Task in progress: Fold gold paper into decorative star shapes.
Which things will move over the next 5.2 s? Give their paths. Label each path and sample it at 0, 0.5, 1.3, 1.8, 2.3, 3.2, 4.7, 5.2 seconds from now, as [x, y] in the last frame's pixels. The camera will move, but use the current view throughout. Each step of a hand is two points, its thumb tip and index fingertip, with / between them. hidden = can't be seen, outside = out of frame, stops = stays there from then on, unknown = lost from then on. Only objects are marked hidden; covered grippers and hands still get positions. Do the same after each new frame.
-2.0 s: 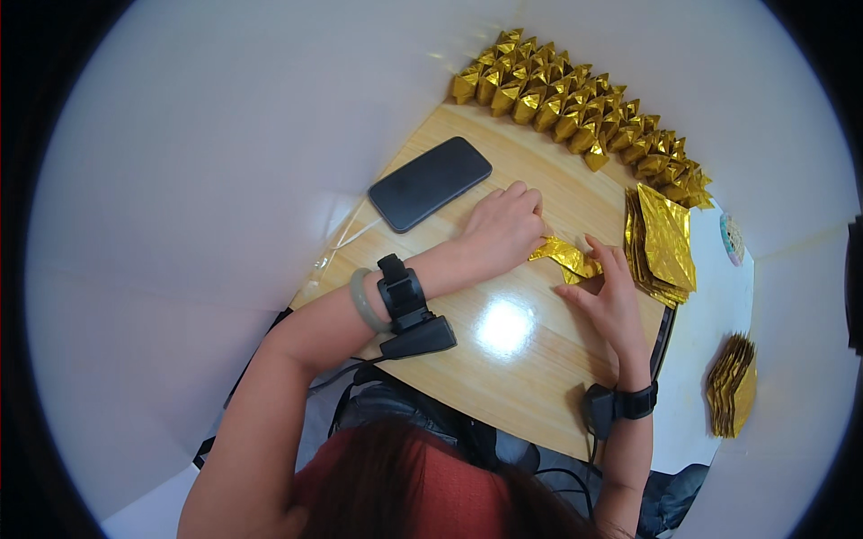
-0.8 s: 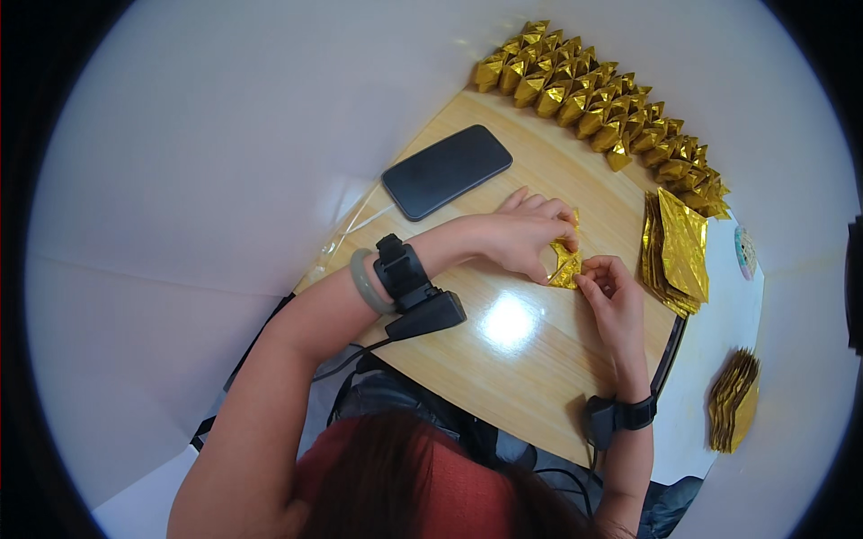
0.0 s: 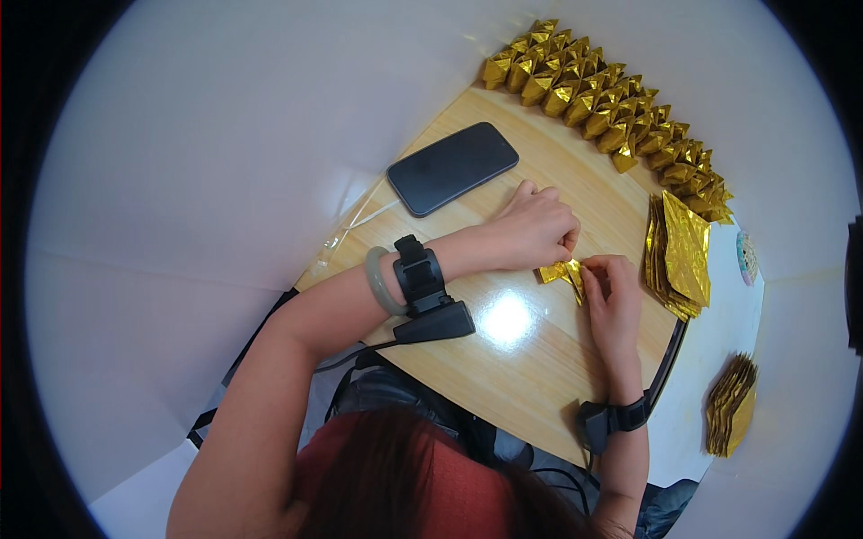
folded gold paper ornament: [564, 275] [562, 270] [555, 272] [556, 273] [595, 262] [576, 270] [558, 267] [564, 265]
right hand: [584, 276]/[591, 263] [576, 287]/[587, 266] [582, 292]/[585, 281] [574, 286]/[593, 265] [578, 275]/[598, 251] [599, 290]/[598, 265] [567, 283]/[587, 258] [578, 266]/[586, 262]

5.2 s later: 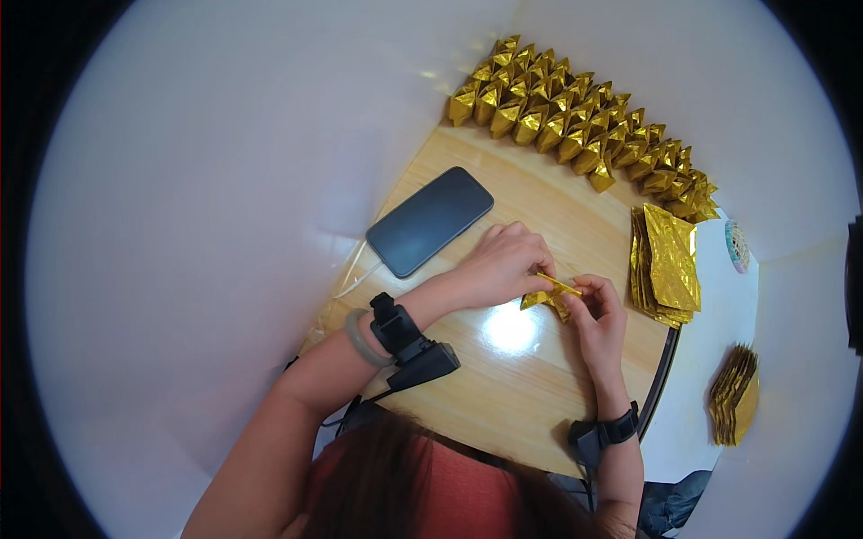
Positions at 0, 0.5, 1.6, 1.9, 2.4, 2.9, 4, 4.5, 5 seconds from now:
folded gold paper ornament: [550, 295] [554, 266] [566, 270] [575, 260] [573, 269] [575, 274] [556, 272] stops
left hand: [544, 290]/[544, 275] [548, 256]/[544, 254] [551, 259]/[549, 252] [550, 243]/[554, 236] [551, 247]/[558, 243] [549, 241]/[555, 239] [545, 218]/[543, 231] [557, 261]/[531, 265] [555, 245]/[539, 252]
right hand: [564, 294]/[572, 289] [571, 264]/[562, 268] [564, 267]/[562, 274] [594, 259]/[572, 251] [579, 262]/[558, 246] [592, 261]/[568, 254] [593, 291]/[591, 257] [574, 283]/[561, 259] [577, 281]/[564, 261]

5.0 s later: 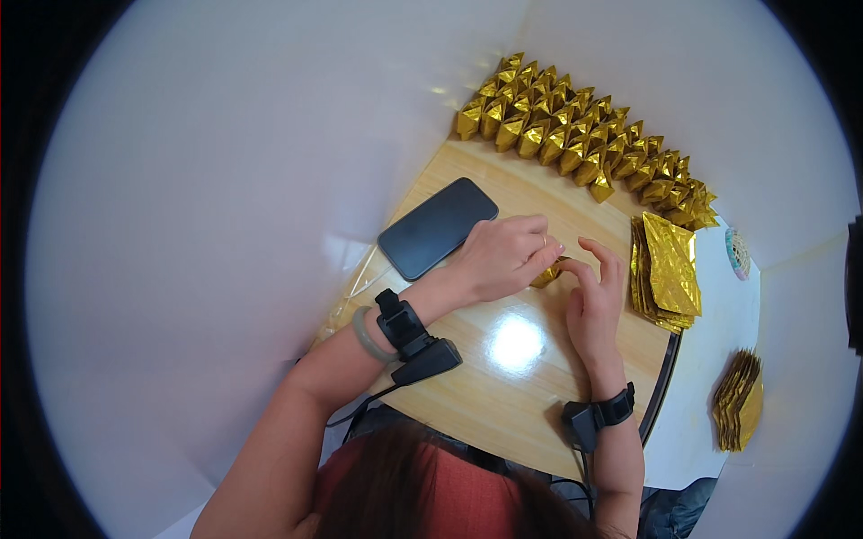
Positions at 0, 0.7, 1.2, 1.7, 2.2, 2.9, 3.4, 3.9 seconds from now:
folded gold paper ornament: [547, 275] [556, 265] [632, 190] [630, 173] hidden hidden hidden hidden
left hand: [556, 250]/[541, 258] [557, 252]/[562, 230] unknown
right hand: [578, 286]/[565, 266] [572, 282]/[574, 276] [630, 189]/[634, 188] [614, 192]/[629, 177] [606, 186]/[628, 193] [642, 227]/[659, 222] [629, 273]/[662, 253] [632, 285]/[661, 259]

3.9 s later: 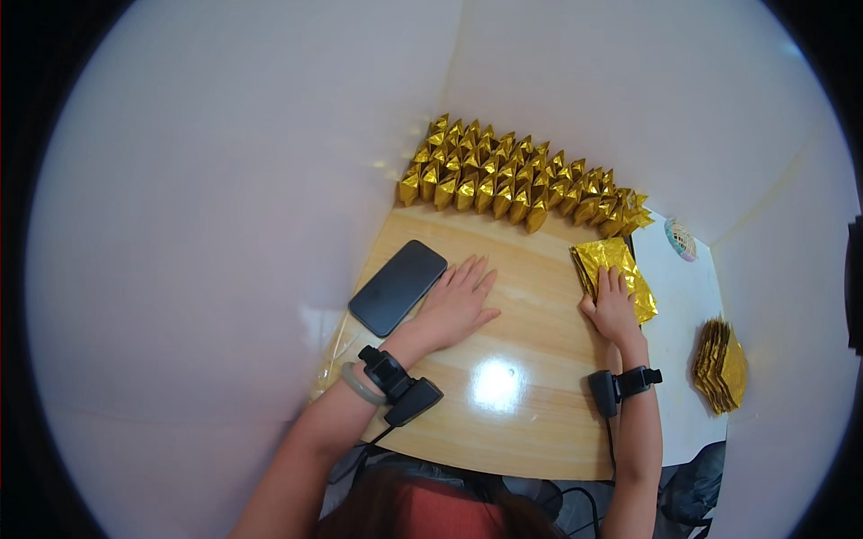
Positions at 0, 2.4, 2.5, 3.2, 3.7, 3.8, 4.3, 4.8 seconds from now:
gold foil sheet with tan back: [618, 269] [496, 324] [497, 324] [480, 331] [516, 313] [517, 317] [520, 314] [526, 307]
right hand: [584, 299]/[606, 268] [499, 342]/[521, 290] [501, 342]/[523, 290] [534, 369]/[550, 308] [543, 351]/[547, 315] [537, 362]/[545, 314] [553, 360]/[550, 312] [563, 313]/[581, 277]

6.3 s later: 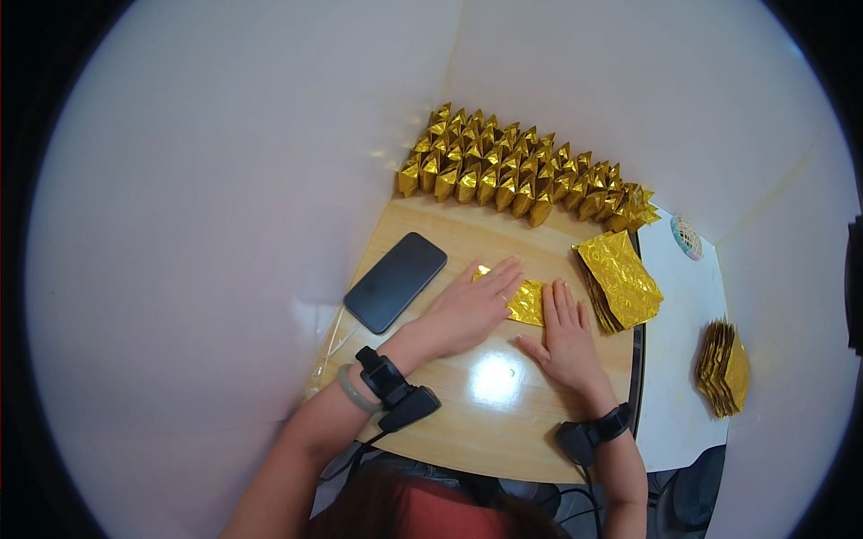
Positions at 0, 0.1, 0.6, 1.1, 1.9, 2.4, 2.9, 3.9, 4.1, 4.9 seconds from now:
gold foil sheet with tan back: [525, 299] [521, 293] [521, 297] [512, 297] [507, 283] [513, 292] [529, 303] [522, 322] [527, 322] [528, 316]
left hand: [505, 318]/[517, 277] [518, 332]/[531, 291] [492, 309]/[491, 265] [487, 310]/[505, 305] [506, 331]/[515, 323] [506, 328]/[511, 323] [496, 312]/[504, 299] [495, 316]/[506, 308] [498, 319]/[507, 310] [503, 338]/[517, 332]
right hand: [515, 339]/[549, 287] [510, 342]/[544, 288] [534, 327]/[552, 288] [527, 349]/[533, 316] [508, 347]/[520, 296] [518, 350]/[542, 294] [505, 369]/[499, 335] [542, 348]/[535, 307] [551, 343]/[544, 307] [546, 319]/[553, 303]

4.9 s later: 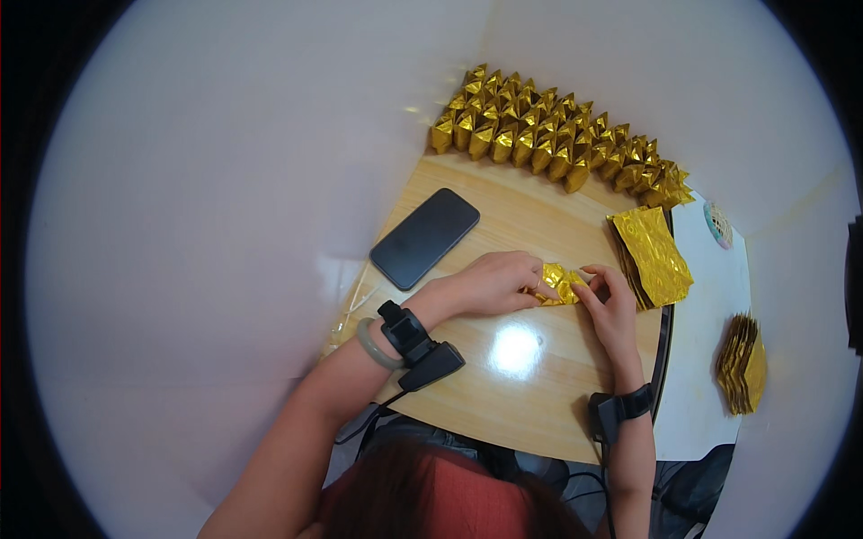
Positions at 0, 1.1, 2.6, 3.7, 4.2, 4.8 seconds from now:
left hand: [534, 304]/[548, 300] [536, 305]/[547, 305] [530, 275]/[540, 272] [525, 289]/[543, 264] [535, 307]/[544, 278] [535, 300]/[532, 285]
right hand: [577, 289]/[585, 274] [565, 301]/[578, 260] [592, 296]/[585, 285] [581, 292]/[604, 257] [561, 309]/[568, 285] [575, 306]/[578, 292]

